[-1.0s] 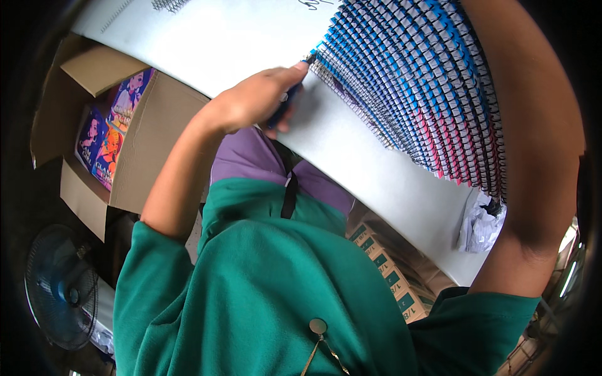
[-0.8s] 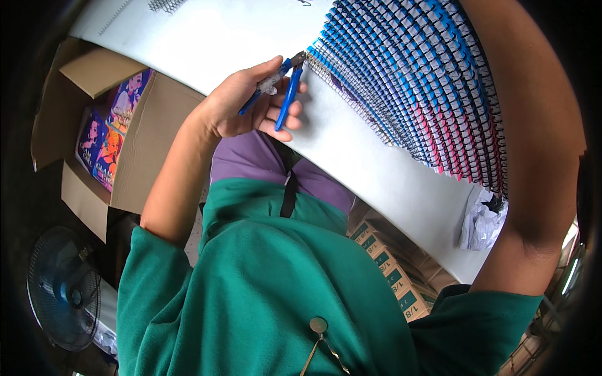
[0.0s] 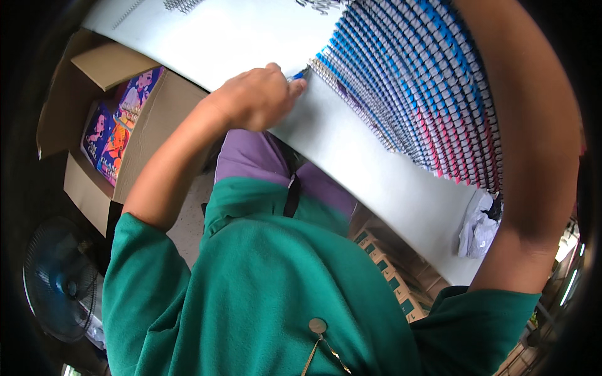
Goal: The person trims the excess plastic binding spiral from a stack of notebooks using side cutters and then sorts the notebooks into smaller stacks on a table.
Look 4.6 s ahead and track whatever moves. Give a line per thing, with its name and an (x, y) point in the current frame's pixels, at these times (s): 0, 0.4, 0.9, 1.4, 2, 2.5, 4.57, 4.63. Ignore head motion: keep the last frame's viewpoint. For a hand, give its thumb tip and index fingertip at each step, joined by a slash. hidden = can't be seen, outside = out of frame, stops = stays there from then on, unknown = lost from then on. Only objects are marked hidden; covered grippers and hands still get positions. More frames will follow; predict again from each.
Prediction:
blue-handled side cutters: (293, 79) (337, 71) (350, 62) (337, 62) (350, 66) (355, 67) (360, 50) (372, 58)
bunch of black spiral offcuts: (321, 5) outside outside outside outside outside outside outside
left hand: (302, 82)/(276, 92) (323, 33)/(368, 72) (344, 35)/(381, 78) (335, 25)/(366, 81) (334, 25)/(380, 77) (334, 22)/(388, 76) (314, 1)/(399, 75) (333, 9)/(402, 92)

